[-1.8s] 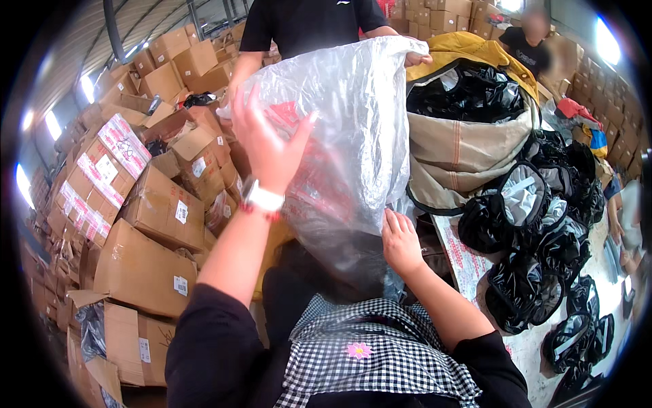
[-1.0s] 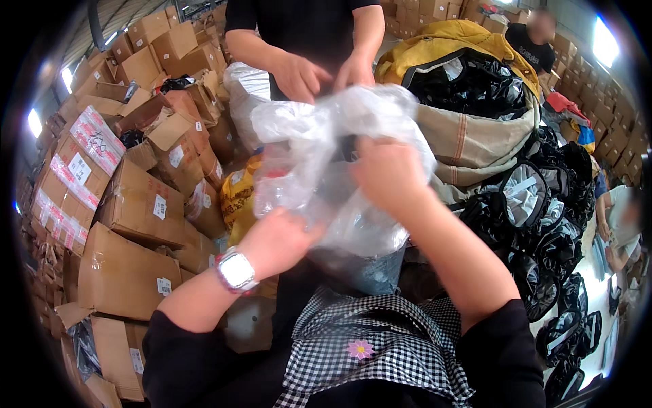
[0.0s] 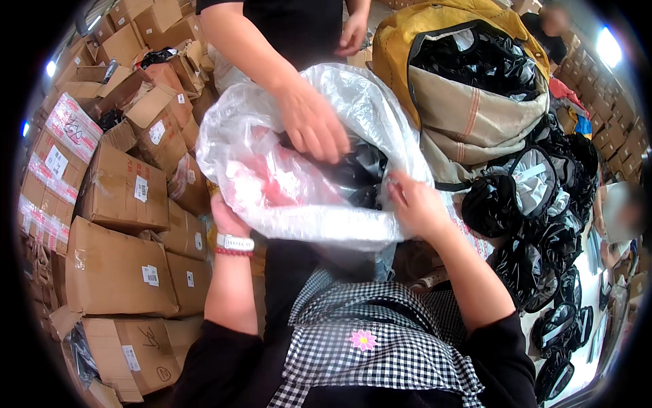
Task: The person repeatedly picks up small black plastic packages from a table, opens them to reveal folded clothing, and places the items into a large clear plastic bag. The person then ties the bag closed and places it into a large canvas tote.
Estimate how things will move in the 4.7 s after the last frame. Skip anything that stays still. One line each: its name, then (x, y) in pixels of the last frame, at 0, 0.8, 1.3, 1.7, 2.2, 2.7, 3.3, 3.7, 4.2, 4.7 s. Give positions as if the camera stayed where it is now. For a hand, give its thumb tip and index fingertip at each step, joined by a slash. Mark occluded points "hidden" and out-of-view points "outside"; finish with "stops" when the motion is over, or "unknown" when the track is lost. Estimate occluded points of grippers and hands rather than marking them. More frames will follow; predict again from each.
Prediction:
large clear plastic bag: (316, 178) (325, 163) (317, 179) (328, 195) (320, 177) (318, 187) (371, 227) (388, 224) (389, 230) (379, 207)
left hand: (230, 183)/(241, 167) (251, 100)/(256, 100) (236, 117)/(244, 121) (243, 111)/(252, 110) (300, 172)/(303, 135) (271, 208)/(255, 158) (351, 156)/(342, 98) (382, 177)/(368, 121) (381, 175)/(368, 122) (370, 156)/(363, 121)
right hand: (390, 194)/(396, 169) (377, 106)/(380, 106) (395, 124)/(399, 118) (376, 264)/(345, 244) (350, 169)/(345, 137) (387, 157)/(387, 144) (397, 266)/(414, 269) (410, 248)/(423, 237) (414, 244)/(423, 217) (412, 229)/(418, 211)

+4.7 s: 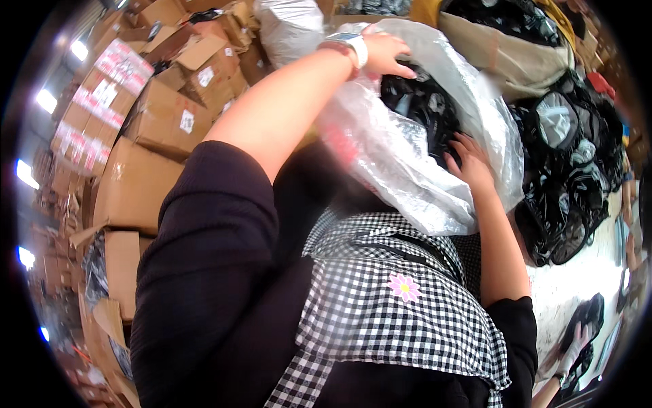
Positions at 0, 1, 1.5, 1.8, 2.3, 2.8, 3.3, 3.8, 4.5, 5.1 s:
large clear plastic bag: (418, 128) (417, 134) (425, 136) (429, 135) (436, 135) stops
glossy black cap: hidden hidden (404, 163) (422, 169) (535, 216) (569, 274) (537, 252) (506, 248) (600, 346) (589, 363)
left hand: (410, 78)/(405, 54) (391, 106)/(389, 85) (402, 153)/(430, 104) (436, 120)/(443, 94) (420, 86)/(425, 81) (441, 129)/(446, 114) (454, 119)/(457, 120) (453, 155)/(451, 140) (525, 230)/(543, 225) (536, 195)/(543, 191)
right hand: (447, 156)/(453, 142) (452, 170)/(457, 153) (426, 158)/(434, 133) (493, 180)/(506, 167) (571, 248)/(588, 238) (571, 282)/(576, 270) (551, 252)/(554, 227) (536, 250)/(556, 218) (602, 350)/(604, 350) unknown

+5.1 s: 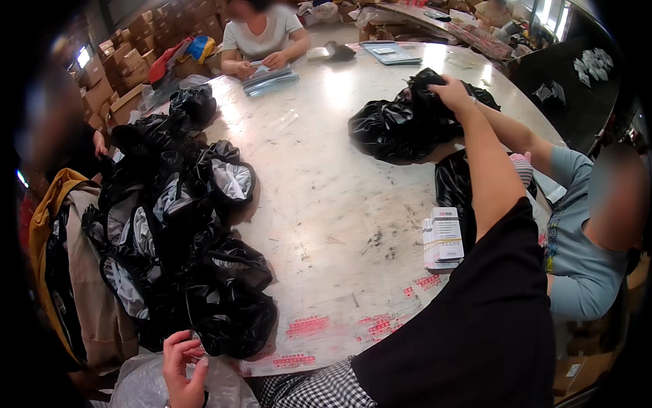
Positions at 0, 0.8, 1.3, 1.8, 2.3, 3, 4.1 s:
glossy black cap: (423, 107) (366, 152) (366, 152) (366, 152) (366, 152) (366, 152) hidden
black cap with silver lining: (124, 286) (124, 286) (124, 286) (128, 289) (153, 272) (147, 280) (137, 317)
left hand: (204, 359)/(197, 342) (185, 390)/(170, 372) outside (91, 371)/(84, 366) (93, 309)/(76, 297) (73, 330)/(70, 329) (141, 297)/(135, 296)
right hand: (427, 86)/(429, 81) (447, 41)/(455, 27) (138, 265)/(114, 233) (149, 256)/(122, 244) (190, 280)/(168, 261) (189, 276)/(165, 260) (191, 276)/(171, 272)

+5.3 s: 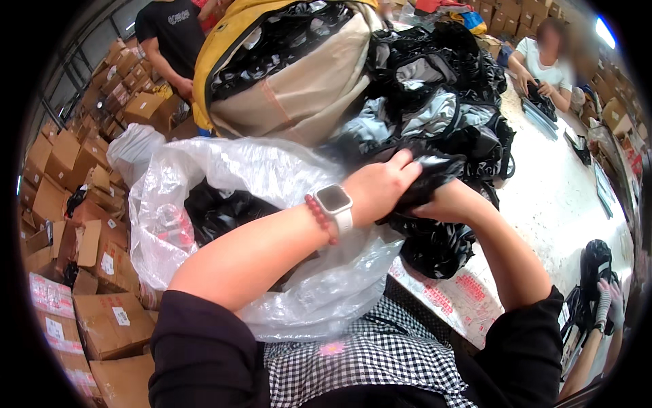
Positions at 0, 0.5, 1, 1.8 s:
black cap with silver lining: (423, 178) (438, 178) (556, 153) (533, 168)
black cap with silver lining: hidden hidden (261, 63) (318, 90)
left hand: (396, 188)/(410, 175) (374, 208)/(382, 212) (247, 88)/(238, 75) (270, 57)/(264, 53)
right hand: (411, 213)/(407, 187) (471, 184)/(495, 181) (573, 145)/(575, 129) (397, 131)/(382, 135)

